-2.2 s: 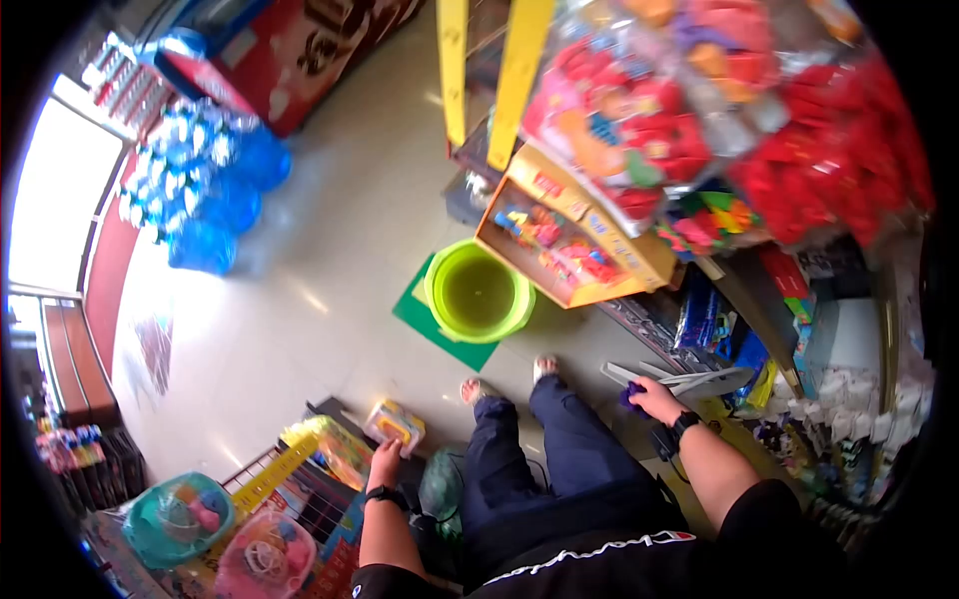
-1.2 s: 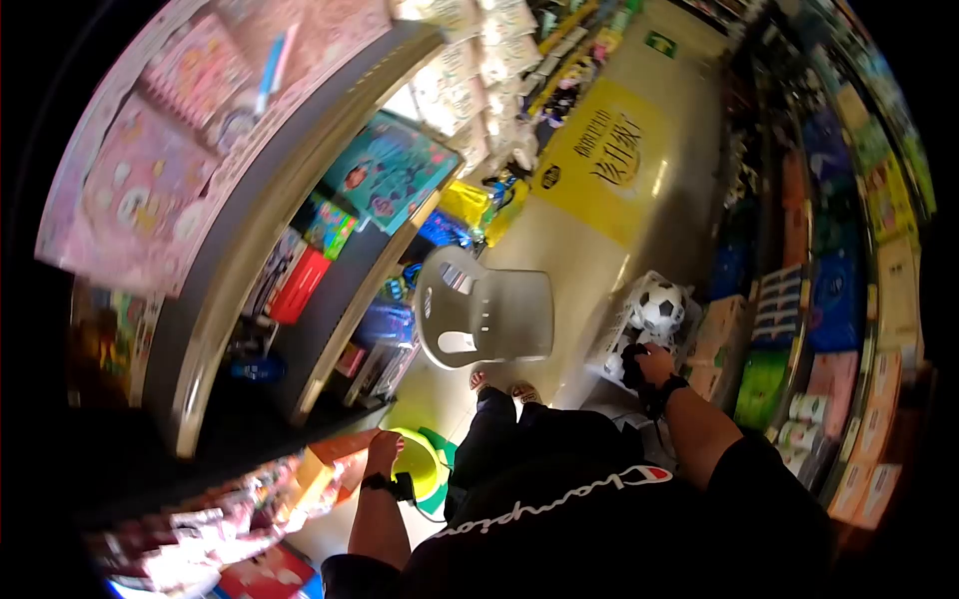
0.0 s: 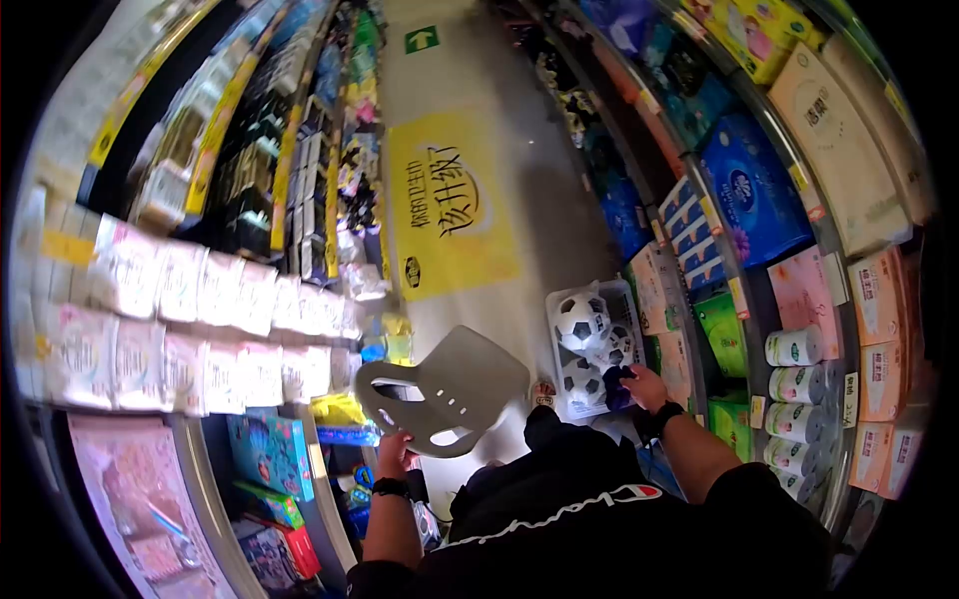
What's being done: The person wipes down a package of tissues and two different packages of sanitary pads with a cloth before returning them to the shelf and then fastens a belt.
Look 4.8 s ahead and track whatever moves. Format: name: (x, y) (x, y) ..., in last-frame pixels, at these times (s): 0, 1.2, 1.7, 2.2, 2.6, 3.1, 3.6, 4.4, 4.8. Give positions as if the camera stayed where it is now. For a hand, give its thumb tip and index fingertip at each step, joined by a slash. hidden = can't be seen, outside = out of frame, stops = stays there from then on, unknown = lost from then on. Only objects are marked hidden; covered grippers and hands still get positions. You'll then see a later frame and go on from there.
gray plastic chair: (442, 389) (447, 186) (439, 179) (503, 179) stops
purple cloth: (616, 386) (620, 293) (610, 246) (614, 209) (618, 153) (600, 131) (579, 159) (575, 103) (570, 107)
left hand: (413, 427)/(412, 419) (400, 175)/(401, 175) (375, 142)/(374, 149) outside (569, 18)/(578, 23) (581, 140)/(578, 145) (574, 154)/(581, 159) (574, 85)/(587, 86) (581, 100)/(587, 104)
right hand: (620, 376)/(626, 367) (653, 319)/(654, 320) (638, 240)/(634, 241) (629, 216)/(625, 220) (630, 151)/(623, 164) (601, 135)/(604, 142) (588, 150)/(586, 156) (583, 119)/(591, 111) (565, 114)/(582, 108)

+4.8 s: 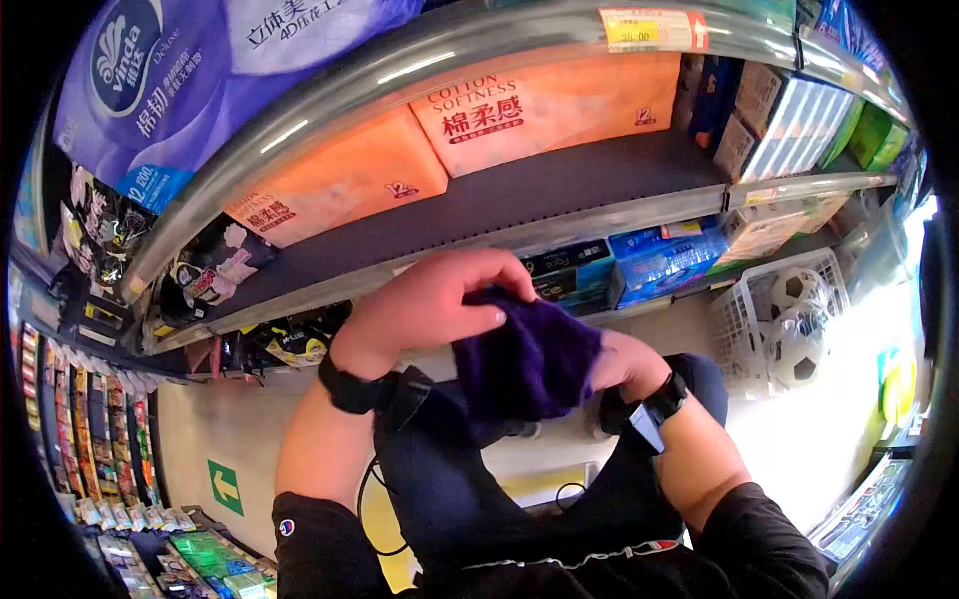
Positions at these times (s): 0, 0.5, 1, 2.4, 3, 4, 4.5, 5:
purple cloth: (521, 359) (554, 335) (561, 321) (464, 263) (577, 389) (347, 447) (373, 330) (540, 348)
orange tissue package: (342, 180) (348, 169) (350, 163) (343, 252) (400, 324) (417, 371) (418, 374) (420, 406)
left hand: (502, 314)/(523, 293) (332, 142)/(322, 125) (325, 142)/(297, 111) (230, 302)/(267, 298) (286, 435)/(292, 396) (350, 496)/(337, 450) (346, 495)/(328, 448) (340, 501)/(325, 452)
right hand: (550, 384)/(515, 314) (533, 333)/(509, 285) (534, 338)/(521, 286) (433, 270)/(420, 211) (534, 386)/(543, 334) (344, 499)/(311, 471) (344, 366)/(346, 331) (516, 324)/(507, 334)

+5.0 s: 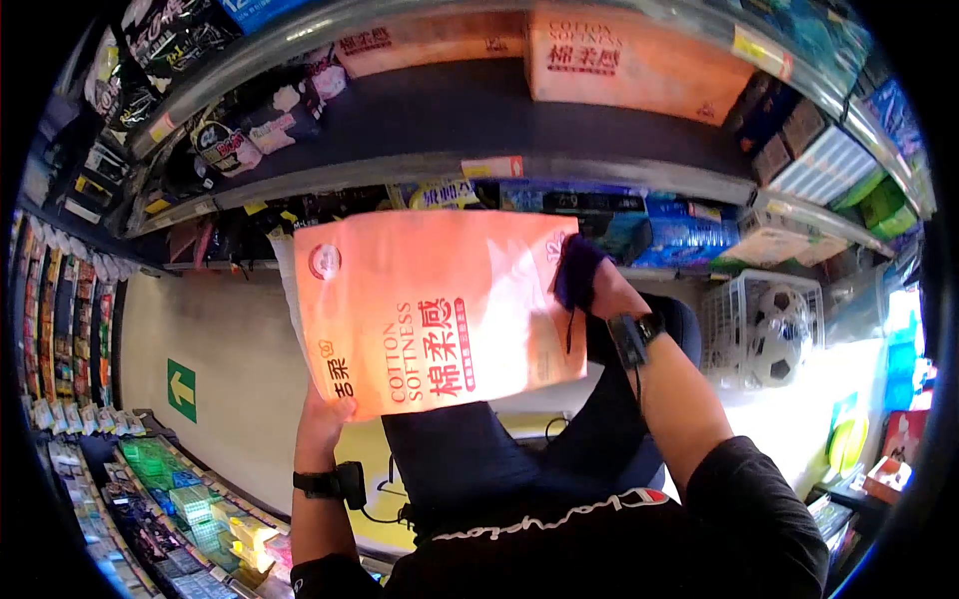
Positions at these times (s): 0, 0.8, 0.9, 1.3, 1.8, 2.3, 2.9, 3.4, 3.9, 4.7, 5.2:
purple cloth: (577, 273) (702, 374) (695, 376) (627, 344) (438, 372) (657, 313) (634, 344) (511, 332) (388, 358) (572, 299) (618, 273)
orange tissue package: (437, 311) (482, 382) (477, 402) (493, 376) (527, 350) (508, 396) (452, 380) (431, 384) (468, 354) (452, 372) (459, 351)
left hand: (359, 392)/(341, 338) (252, 422)/(281, 363) (237, 422)/(271, 354) (395, 403)/(371, 296) (393, 380)/(366, 300) (476, 491)/(420, 388) (353, 461)/(351, 436) (371, 422)/(360, 391) (357, 404)/(366, 381) (376, 413)/(367, 371) (438, 418)/(362, 351)
right hand: (561, 244)/(548, 253) (692, 343)/(680, 305) (692, 353)/(675, 309) (593, 342)/(596, 293) (404, 403)/(403, 366) (642, 287)/(634, 284) (611, 312)/(608, 301) (476, 377)/(474, 342) (372, 406)/(360, 386) (565, 252)/(556, 270) (563, 299)/(563, 255)

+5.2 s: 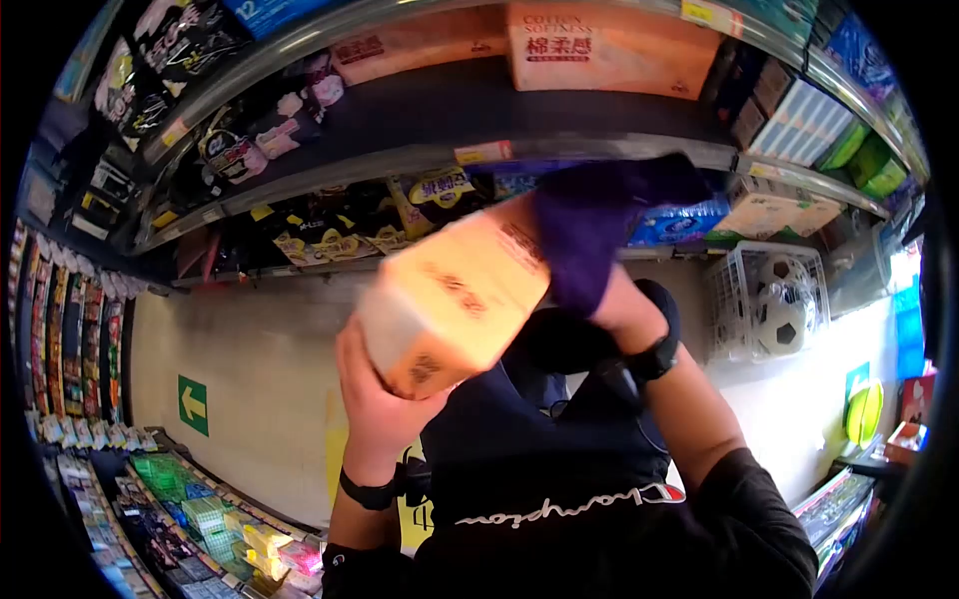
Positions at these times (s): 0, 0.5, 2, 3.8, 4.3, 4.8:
purple cloth: (599, 217) (625, 129) (499, 276) (550, 172) (396, 314) (438, 262)
orange tissue package: (457, 299) (458, 293) (453, 302) (410, 300) (411, 299) (418, 318)
left hand: (441, 369)/(367, 304) (425, 375)/(352, 317) (425, 376)/(357, 314) (398, 409)/(375, 368) (393, 425)/(307, 356) (406, 412)/(309, 356)
right hand: (552, 247)/(546, 204) (582, 136)/(569, 103) (473, 321)/(438, 271) (513, 169)/(504, 134) (374, 391)/(319, 346) (414, 285)/(391, 260)

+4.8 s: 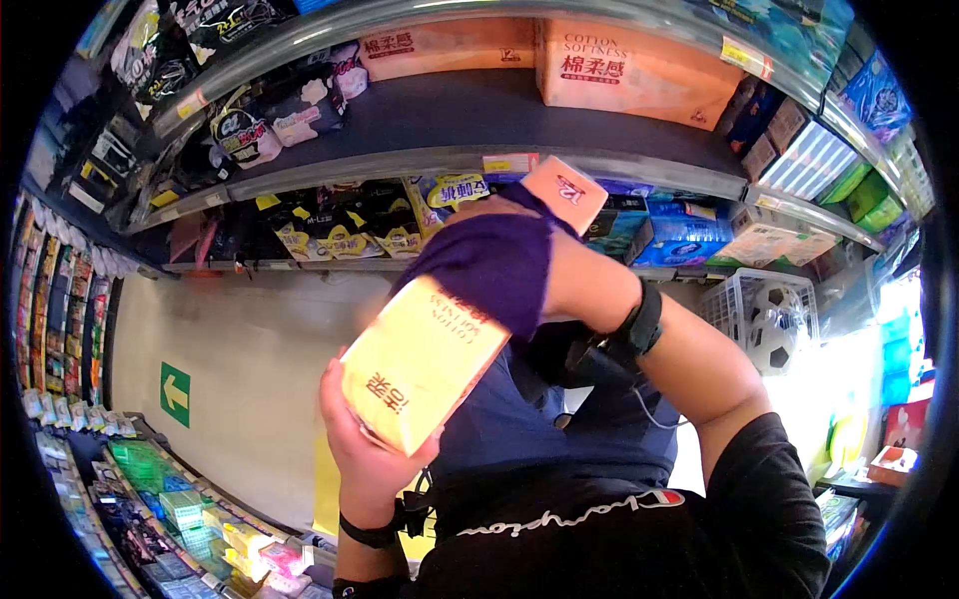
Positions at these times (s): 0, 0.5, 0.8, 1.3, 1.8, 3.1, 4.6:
purple cloth: (487, 267) (597, 297) (547, 376) (590, 312) (667, 323) (511, 313) (580, 157)
orange tissue package: (457, 322) (506, 382) (535, 396) (534, 400) (528, 378) (431, 301) (435, 110)
left hand: (436, 419)/(337, 356) (507, 461)/(465, 413) (524, 472)/(546, 460) (512, 474)/(528, 447) (465, 442)/(462, 386) (332, 332)/(350, 321) (309, 86)/(319, 79)
right hand: (462, 288)/(437, 261) (579, 319)/(553, 290) (557, 433)/(515, 401) (574, 351)/(537, 302) (657, 374)/(625, 313) (498, 325)/(482, 287) (556, 128)/(553, 97)

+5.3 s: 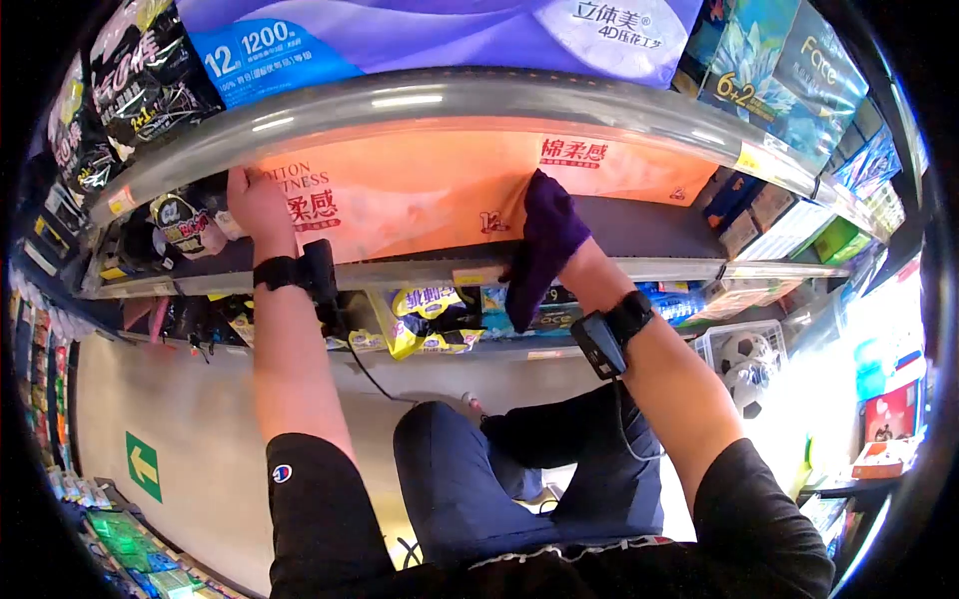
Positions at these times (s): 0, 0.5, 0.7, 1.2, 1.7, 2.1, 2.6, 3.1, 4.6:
purple cloth: (542, 243) (532, 267) (532, 252) (729, 351) (781, 411) (746, 400) (735, 429) stops
yellow and black sanitary pad package: (424, 310) (424, 310) (424, 310) (424, 310) (424, 310) (424, 310) (424, 310) (424, 310) (385, 330)
left hand: (257, 155)/(264, 155) (265, 169)/(252, 155) (263, 187)/(246, 173) (610, 555)/(609, 552) (591, 577)/(600, 561) (605, 565)/(602, 558) (638, 556)/(635, 552) (578, 566)/(599, 550) (360, 351)/(366, 336)
right hand: (520, 187)/(520, 185) (518, 224)/(506, 223) (514, 259)/(510, 211) (732, 334)/(718, 273) (795, 398)/(801, 349) (760, 385)/(757, 348) (737, 421)/(735, 372) (757, 408)/(740, 369) (753, 454)/(756, 429)

